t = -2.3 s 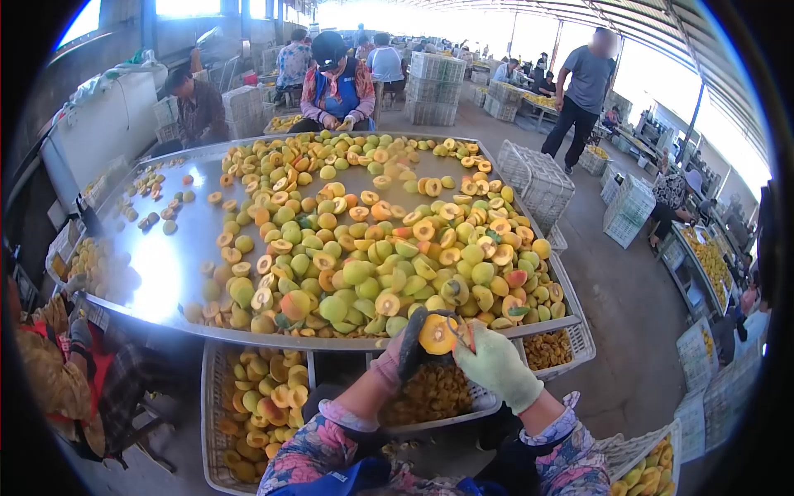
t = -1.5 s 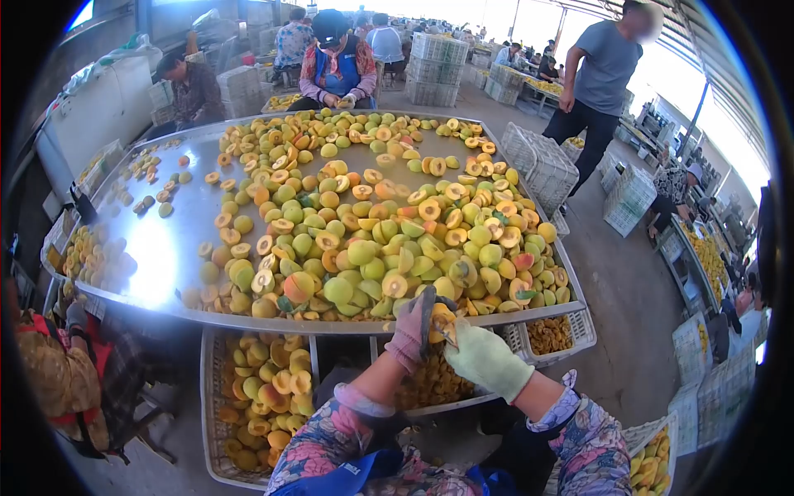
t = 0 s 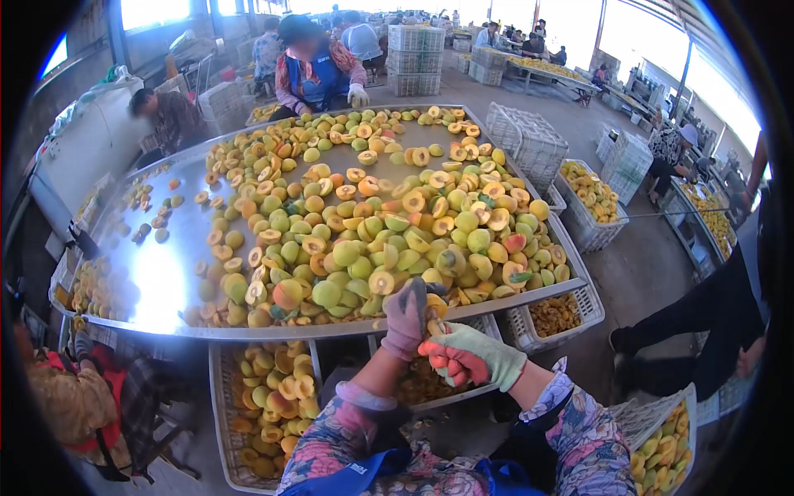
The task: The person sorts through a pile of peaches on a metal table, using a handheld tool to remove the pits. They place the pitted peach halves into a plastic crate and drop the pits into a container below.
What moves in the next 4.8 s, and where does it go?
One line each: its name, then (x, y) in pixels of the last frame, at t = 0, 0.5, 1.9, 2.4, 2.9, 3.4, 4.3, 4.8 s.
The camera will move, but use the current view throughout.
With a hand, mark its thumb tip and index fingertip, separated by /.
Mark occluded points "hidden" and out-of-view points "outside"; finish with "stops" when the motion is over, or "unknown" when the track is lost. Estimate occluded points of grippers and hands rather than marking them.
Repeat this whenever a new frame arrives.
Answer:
metal pitting tool: (437, 329) (442, 332) (484, 306) (506, 300) (525, 288) (511, 343) (494, 331) (465, 319)
yellow peach half: hidden hidden hidden hidden (478, 293) (480, 347) (465, 331) (449, 312)
left hand: (420, 282)/(437, 290) (432, 280)/(453, 299) (399, 291)/(389, 263) (487, 216)/(485, 205) (480, 310)/(482, 289) (483, 363)/(487, 349) (472, 333)/(470, 315) (449, 307)/(452, 290)
right hand: (425, 343)/(428, 351) (431, 347)/(434, 353) (480, 317)/(488, 314) (501, 304)/(503, 303) (516, 296)/(516, 301) (504, 360)/(521, 358) (491, 340)/(490, 334) (464, 328)/(469, 317)

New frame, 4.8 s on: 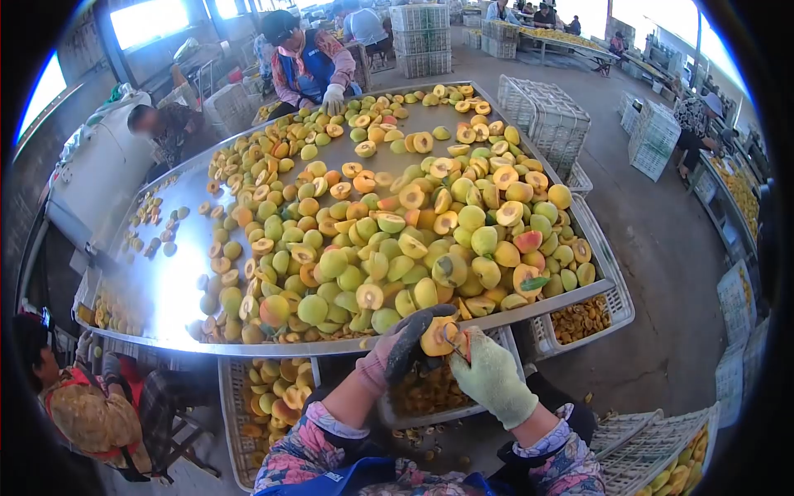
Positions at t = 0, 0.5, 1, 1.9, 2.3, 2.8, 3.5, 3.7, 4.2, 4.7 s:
metal pitting tool: (458, 343) (446, 345) (442, 356) (443, 360) (442, 364) (438, 373) (464, 353) (470, 346) (482, 338) (501, 329)
yellow peach half: (438, 337) (434, 336) (435, 341) (442, 341) (446, 338) (406, 318) hidden hidden hidden hidden
left hand: (435, 334)/(444, 309) (448, 333)/(446, 316) (434, 313)/(447, 324) (439, 309)/(452, 322) (441, 308)/(454, 320) (389, 289)/(408, 293) (308, 353)/(294, 332) (400, 283)/(389, 254) (471, 234)/(488, 200) (426, 238)/(442, 211)
right hand: (456, 354)/(463, 341) (448, 358)/(458, 342) (440, 366)/(451, 348) (435, 379)/(437, 380) (434, 380)/(434, 384) (441, 385)/(446, 376) (469, 365)/(478, 355) (472, 357)/(482, 348) (480, 343)/(488, 336) (495, 338)/(507, 328)

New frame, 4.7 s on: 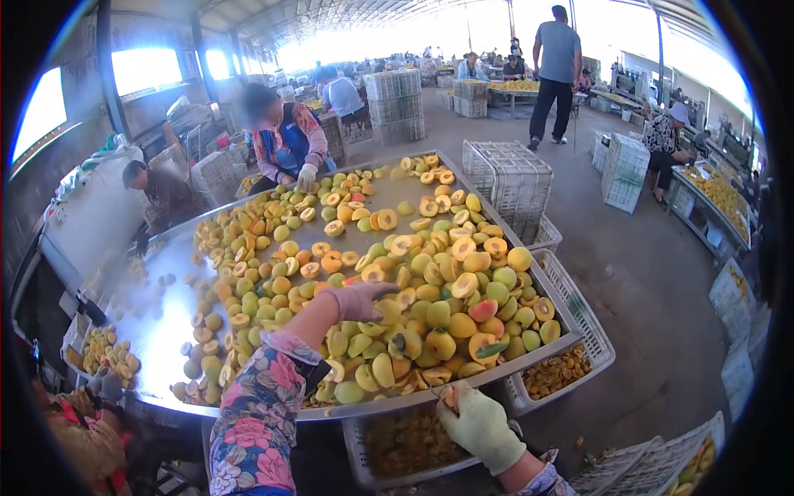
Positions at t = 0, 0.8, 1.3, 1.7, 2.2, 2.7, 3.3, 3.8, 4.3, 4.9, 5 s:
metal pitting tool: (447, 398) (491, 354) (493, 347) (394, 376) (368, 387) (361, 395) (350, 405) (373, 422) (422, 415) (443, 411) (441, 413)
orange peach half: hidden hidden (449, 298) (368, 376) (363, 377) (359, 383) (353, 384) (371, 378) hidden hidden hidden
peach pit: hidden hidden hidden (369, 375) (366, 375) (361, 383) (363, 394) (365, 405) hidden hidden hidden
left hand: (381, 316)/(396, 290) (461, 254)/(474, 234) (445, 306)/(440, 284) (359, 381)/(380, 366) (370, 389)/(353, 353) (359, 373)/(361, 358) (344, 366)/(361, 364) (356, 355)/(372, 353) (282, 433)/(269, 416) outside outside/(438, 495)
right hand: (440, 407)/(453, 397) (483, 361)/(493, 357) (478, 355)/(491, 350) (381, 377)/(383, 384) (368, 398)/(380, 385) (355, 409)/(367, 405) (341, 421)/(345, 428) (369, 442)/(385, 450) (422, 429)/(437, 419) (428, 422)/(433, 416) (428, 422)/(433, 414)

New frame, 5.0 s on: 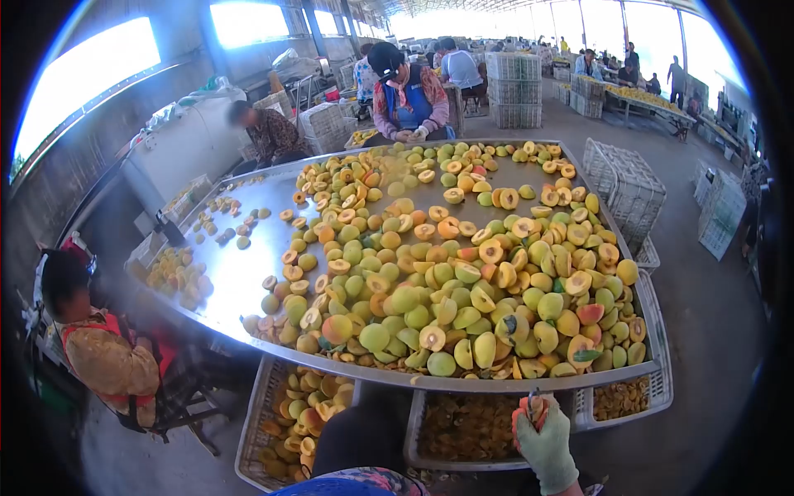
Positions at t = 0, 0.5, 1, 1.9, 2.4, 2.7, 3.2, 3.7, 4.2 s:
metal pitting tool: (533, 407) (548, 391) (614, 379) (590, 351) (583, 339) (555, 344) (512, 372) (529, 357) (519, 362)
yellow peach half: hidden hidden hidden hidden (536, 297) (521, 352) (526, 341) (512, 344) (511, 350)
left hand: outside/(473, 490) (490, 491)/(483, 479) (508, 458)/(514, 450) (523, 231)/(535, 213) (546, 311)/(548, 290) (529, 361)/(536, 336) (526, 355)/(535, 327) (510, 326)/(517, 323) (527, 358)/(524, 337)
right hand: (520, 413)/(525, 407) (529, 399)/(533, 386) (582, 382)/(584, 367) (577, 354)/(584, 348) (567, 345)/(574, 335) (538, 356)/(541, 336) (510, 376)/(518, 367) (523, 367)/(534, 358) (514, 373)/(525, 362)

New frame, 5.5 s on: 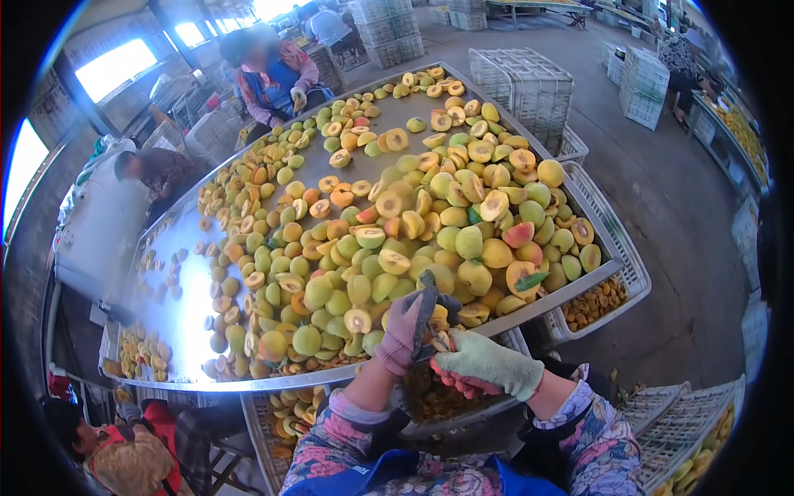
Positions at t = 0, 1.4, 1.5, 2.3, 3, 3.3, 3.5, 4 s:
metal pitting tool: (443, 342) (487, 370) (490, 369) (481, 354) (468, 316) (468, 318) (463, 321) (458, 339)
yellow peach half: hidden hidden hidden hidden (445, 308) (450, 311) (446, 313) (446, 324)
left hand: (439, 299)/(450, 305) (280, 408)/(267, 403) (288, 415)/(274, 410) (406, 195)/(401, 178) (448, 298)/(453, 286) (460, 317)/(451, 285) (454, 312)/(437, 277) (457, 282)/(453, 282)
right hand: (429, 365)/(440, 367) (497, 381)/(497, 373) (495, 386)/(499, 374) (490, 360)/(493, 356) (463, 332)/(474, 321) (468, 331)/(477, 319) (464, 336)/(473, 323) (460, 354)/(467, 340)

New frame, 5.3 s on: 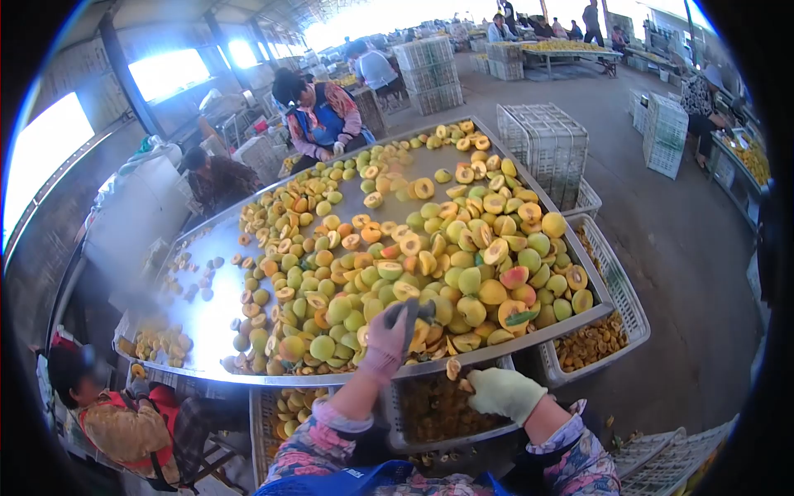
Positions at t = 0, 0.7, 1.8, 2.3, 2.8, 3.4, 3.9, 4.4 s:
metal pitting tool: (466, 384) (469, 384) (473, 355) (461, 321) (454, 330) (451, 339) (445, 345) (442, 354)
orange peach half: hidden hidden (430, 248) (434, 339) (425, 327) (433, 333) (439, 340) (436, 347)
left hand: (415, 303)/(420, 311) (408, 234)/(397, 216) (422, 264)/(431, 231) (430, 340)/(432, 315) (435, 347)/(423, 310) (429, 330)/(447, 320) (446, 356)/(440, 320) (436, 353)/(431, 321)
right hand: (470, 395)/(473, 392) (473, 397)/(484, 389) (464, 365)/(478, 362) (450, 332)/(449, 332) (446, 338)/(455, 335) (445, 351)/(448, 347) (443, 358)/(454, 349) (439, 368)/(450, 355)

